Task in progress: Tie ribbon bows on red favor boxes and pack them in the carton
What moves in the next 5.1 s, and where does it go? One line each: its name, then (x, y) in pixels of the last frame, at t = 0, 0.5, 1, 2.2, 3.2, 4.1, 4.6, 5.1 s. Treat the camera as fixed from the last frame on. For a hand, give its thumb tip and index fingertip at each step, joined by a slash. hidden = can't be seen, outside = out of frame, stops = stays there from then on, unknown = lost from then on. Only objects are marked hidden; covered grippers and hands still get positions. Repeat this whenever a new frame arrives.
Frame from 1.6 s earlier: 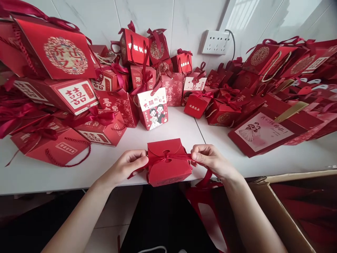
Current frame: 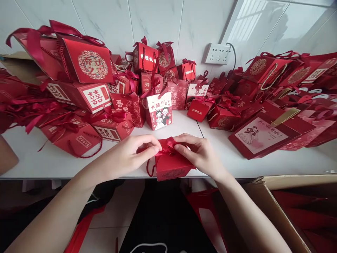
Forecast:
left hand: (158, 150)/(159, 152) (161, 146)/(162, 151) (171, 145)/(173, 145) (165, 145)/(168, 146) (174, 144)/(172, 147) (171, 145)/(173, 144) (163, 148)/(169, 145) (154, 141)/(152, 145)
right hand: (175, 146)/(167, 145) (172, 144)/(171, 142) (171, 147)/(169, 148) (174, 146)/(179, 138) (178, 145)/(178, 140) (179, 147)/(179, 146) (184, 143)/(183, 144) unknown

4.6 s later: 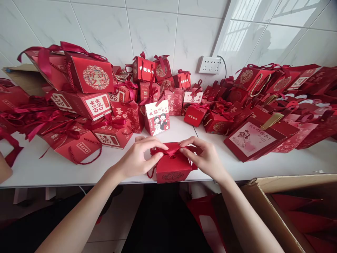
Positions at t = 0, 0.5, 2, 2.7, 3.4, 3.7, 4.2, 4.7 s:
left hand: (161, 152)/(166, 150) (152, 146)/(151, 149) (155, 158)/(144, 164) (165, 154)/(159, 158) (165, 146)/(161, 148) (160, 152)/(161, 155) (170, 142)/(173, 145) (170, 144)/(168, 144)

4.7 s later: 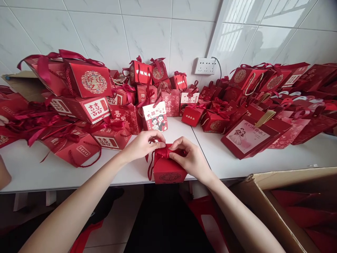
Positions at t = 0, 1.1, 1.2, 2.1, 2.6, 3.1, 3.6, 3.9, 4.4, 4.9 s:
left hand: (168, 144)/(165, 144) (163, 147)/(165, 148) (161, 150)/(165, 149) (168, 148)/(167, 152) (169, 147)/(168, 152) (169, 147)/(168, 153) (167, 146)/(167, 150) (160, 150)/(163, 152) (156, 160)/(158, 159) (158, 155)/(151, 167)
right hand: (168, 154)/(173, 151) (169, 152)/(173, 153) (170, 152)/(174, 153) (171, 149)/(173, 152) (172, 150)/(174, 152) (175, 151)/(175, 154) (172, 155)/(169, 157) (180, 155)/(174, 157) (191, 160)/(180, 161) (169, 145)/(171, 148)

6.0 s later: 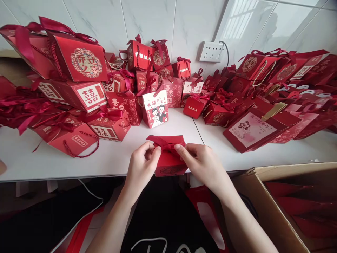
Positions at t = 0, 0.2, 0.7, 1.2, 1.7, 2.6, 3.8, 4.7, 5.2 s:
red favor box with satin ribbon: (171, 156) (172, 156) (173, 156) (173, 156) (173, 156) (155, 158) (155, 155) (157, 157) (158, 155)
left hand: (158, 147)/(151, 159) (160, 146)/(153, 158) (158, 147)/(152, 157) (155, 148)/(152, 158) (153, 150)/(151, 159) (125, 146)/(125, 141) (140, 174)/(143, 172) (160, 146)/(159, 144) (160, 144)/(167, 144)
right hand: (175, 145)/(188, 163) (176, 146)/(182, 157) (186, 142)/(189, 153) (190, 147)/(192, 154) (192, 148)/(194, 157) (198, 148)/(191, 164) (145, 175)/(144, 191) (183, 148)/(182, 159) (174, 158)/(180, 173)

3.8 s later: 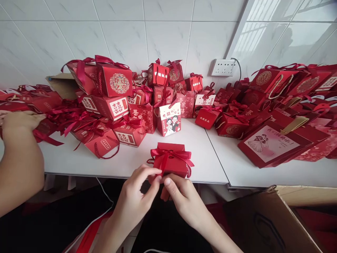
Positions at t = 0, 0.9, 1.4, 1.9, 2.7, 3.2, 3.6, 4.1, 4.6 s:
red favor box with satin ribbon: (171, 161) (172, 163) (173, 161) (173, 161) (176, 161) (174, 161) (174, 160) (175, 164) (178, 165)
left hand: (157, 177)/(160, 175) (175, 152)/(174, 151) (175, 151)/(181, 152) (177, 149)/(185, 148) (177, 150)/(184, 147) (163, 138)/(167, 137) (161, 143)/(151, 154) (161, 150)/(154, 161) (164, 151)/(153, 163)
right hand: (163, 178)/(159, 194) (196, 157)/(195, 168) (188, 165)/(194, 181) (187, 170)/(190, 183) (157, 175)/(150, 189) (195, 139)/(200, 158) (181, 140)/(191, 152) (189, 145)/(194, 160) (189, 147)/(195, 161)

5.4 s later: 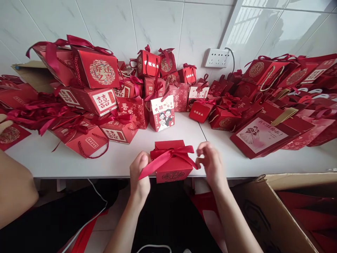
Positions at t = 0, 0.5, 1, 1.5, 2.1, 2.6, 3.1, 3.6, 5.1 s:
left hand: (144, 152)/(146, 166) (165, 146)/(166, 150) (175, 154)/(173, 155) (174, 153)/(173, 155) (175, 153)/(173, 155) (176, 153)/(173, 154) (164, 136)/(155, 147) (158, 151)/(152, 164) (153, 149)/(147, 160)
right hand: (203, 145)/(199, 155) (164, 174)/(157, 166) (208, 194)/(194, 187) (191, 175)/(200, 191) (169, 203)/(170, 216) (162, 193)/(166, 219) (187, 134)/(197, 157) (189, 149)/(193, 157) (202, 155)/(197, 164)

